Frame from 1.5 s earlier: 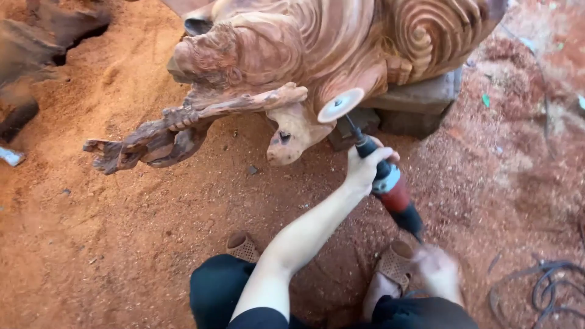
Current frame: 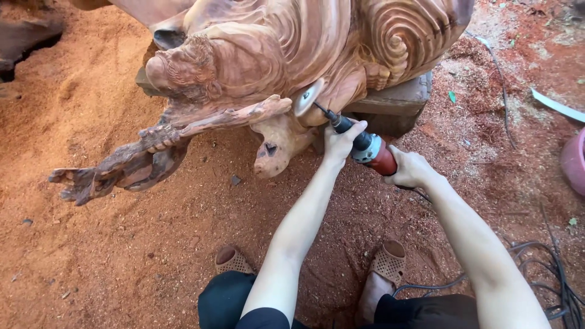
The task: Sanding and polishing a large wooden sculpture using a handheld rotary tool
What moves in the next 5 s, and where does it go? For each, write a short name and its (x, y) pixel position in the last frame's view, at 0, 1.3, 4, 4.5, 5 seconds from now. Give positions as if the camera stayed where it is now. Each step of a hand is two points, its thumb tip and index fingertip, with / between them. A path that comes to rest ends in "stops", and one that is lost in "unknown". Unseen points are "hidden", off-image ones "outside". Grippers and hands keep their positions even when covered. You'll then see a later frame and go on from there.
red and black rotary sanding tool: (367, 150) (375, 146) hidden (418, 156) (381, 143)
left hand: (368, 123)/(361, 124) (363, 119)/(345, 112) (292, 208)/(291, 214) (375, 143)/(371, 129) (352, 114)/(351, 117)
right hand: (382, 181)/(386, 154) (396, 182)/(400, 157) unknown

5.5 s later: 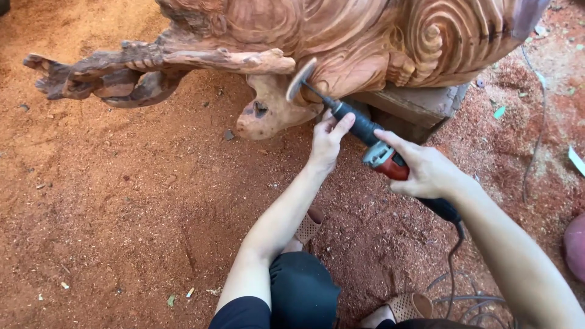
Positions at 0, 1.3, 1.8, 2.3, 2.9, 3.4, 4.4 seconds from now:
red and black rotary sanding tool: (381, 154) (377, 147) (383, 145) (384, 139) (380, 140) (379, 139) (380, 147)
left hand: (355, 114)/(351, 128) (348, 112)/(348, 118) (345, 114)/(348, 116) (338, 117)/(343, 116) (333, 117)/(340, 113) (333, 116)/(339, 113) (337, 119)/(342, 113)
right hand: (394, 187)/(380, 134) (386, 173)/(369, 129) (399, 178)/(371, 127) (408, 176)/(366, 123) (406, 174)/(361, 120) (407, 175)/(361, 120) (396, 184)/(364, 129)

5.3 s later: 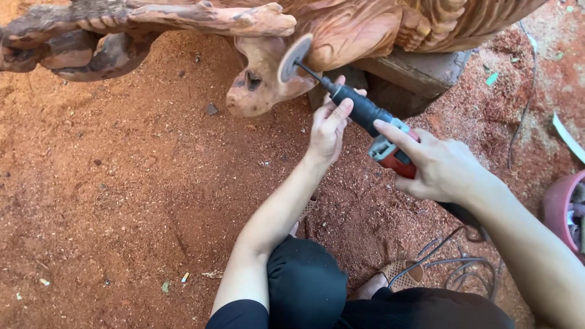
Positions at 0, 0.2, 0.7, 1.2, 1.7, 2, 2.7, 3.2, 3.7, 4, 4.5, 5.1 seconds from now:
red and black rotary sanding tool: (388, 145) (388, 154) (380, 162) (375, 169) (382, 167) (394, 164) (414, 152) (418, 143) (421, 133) (410, 144) (392, 153) (373, 159)
left hand: (348, 104)/(345, 80) (351, 110)/(351, 91) (365, 108)/(368, 103) (361, 109)/(362, 99) (361, 109)/(359, 113) (371, 108)/(368, 112) (389, 104)/(386, 107) (399, 90)/(396, 87) (402, 98)/(397, 102) (490, 272)/(475, 280) (369, 114)/(367, 124) (352, 106)/(364, 100)
right hand: (396, 184)/(379, 124) (396, 194)/(381, 132) (382, 200)/(385, 136) (376, 208)/(386, 140) (388, 213)/(389, 143) (406, 205)/(399, 139) (425, 190)/(415, 127) (427, 180)/(420, 116) (421, 172)/(428, 105) (412, 181)/(417, 115) (390, 193)/(398, 127) (370, 199)/(376, 135)

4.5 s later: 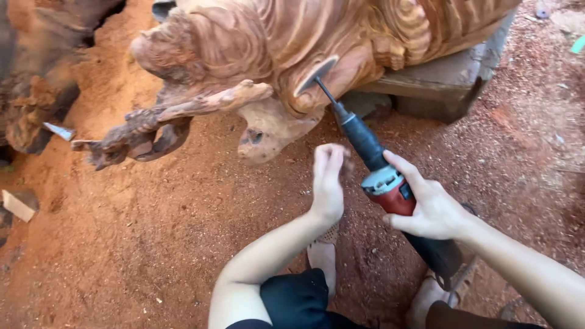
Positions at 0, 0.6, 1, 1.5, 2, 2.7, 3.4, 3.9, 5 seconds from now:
red and black rotary sanding tool: (383, 181) (364, 190) (359, 183) (357, 177) (359, 177) (371, 175) (374, 176) (377, 165) (387, 152)
left hand: (337, 153)/(342, 161) (330, 144)/(348, 133) (329, 132)/(340, 119) (331, 121)/(336, 113) (327, 126)/(332, 116) (326, 135)/(337, 121) (326, 140)/(339, 125) (342, 120)/(347, 110) (374, 105)/(368, 96)
right hand: (387, 223)/(386, 153) (368, 231)/(366, 165) (362, 224)/(363, 155) (353, 215)/(362, 147) (360, 218)/(361, 149) (389, 211)/(367, 150) (396, 212)/(366, 151) (394, 199)/(383, 138) (388, 184)/(397, 125)

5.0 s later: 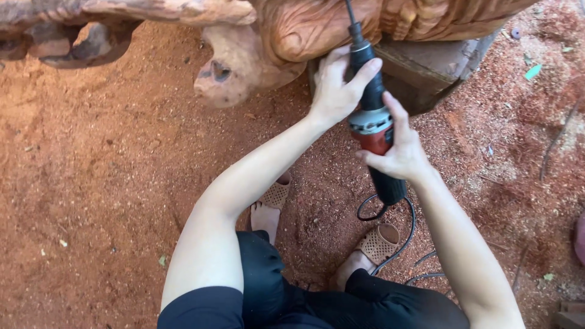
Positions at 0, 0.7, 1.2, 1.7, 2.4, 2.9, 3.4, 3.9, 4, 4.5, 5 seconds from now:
red and black rotary sanding tool: (371, 122) (387, 119) (384, 126) (386, 113) (412, 93) (395, 112) (359, 111) (328, 125) (323, 123) (292, 124) (278, 127)
left hand: (376, 63)/(369, 53) (380, 62)/(377, 55) (376, 65)/(373, 57) (384, 50)/(381, 55) (410, 23)/(401, 40) (407, 37)/(398, 43) (357, 27)/(353, 30) (334, 51)/(335, 53) (328, 50)/(331, 51) (303, 41)/(308, 57) (298, 47)/(305, 49)
right hand: (361, 156)/(389, 95) (389, 155)/(401, 89) (387, 164)/(394, 95) (375, 155)/(398, 82) (400, 139)/(425, 60) (381, 149)/(415, 80) (345, 156)/(370, 78) (313, 163)/(342, 95) (311, 162)/(337, 96) (275, 160)/(309, 91) (255, 154)/(297, 91)

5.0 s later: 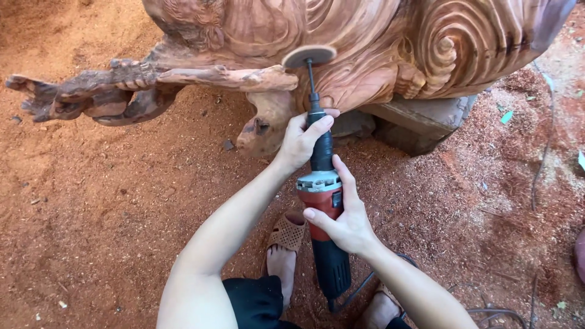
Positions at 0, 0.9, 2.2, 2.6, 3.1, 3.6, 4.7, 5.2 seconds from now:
red and black rotary sanding tool: (320, 184) (312, 182) (320, 184) (325, 185) (336, 185) (377, 176) (436, 158) (423, 164)
left hand: (335, 117)/(337, 117) (321, 112)/(324, 131) (329, 117)/(330, 132) (335, 119)/(338, 127) (346, 115)/(349, 101) (379, 96)/(379, 105) (407, 81)/(413, 90) (388, 94)/(389, 85)
right hand: (306, 211)/(337, 153) (315, 200)/(328, 151) (327, 202)/(336, 154) (337, 206)/(342, 160) (349, 205)/(353, 158) (387, 197)/(392, 141) (482, 272)/(494, 187) (478, 278)/(481, 188)

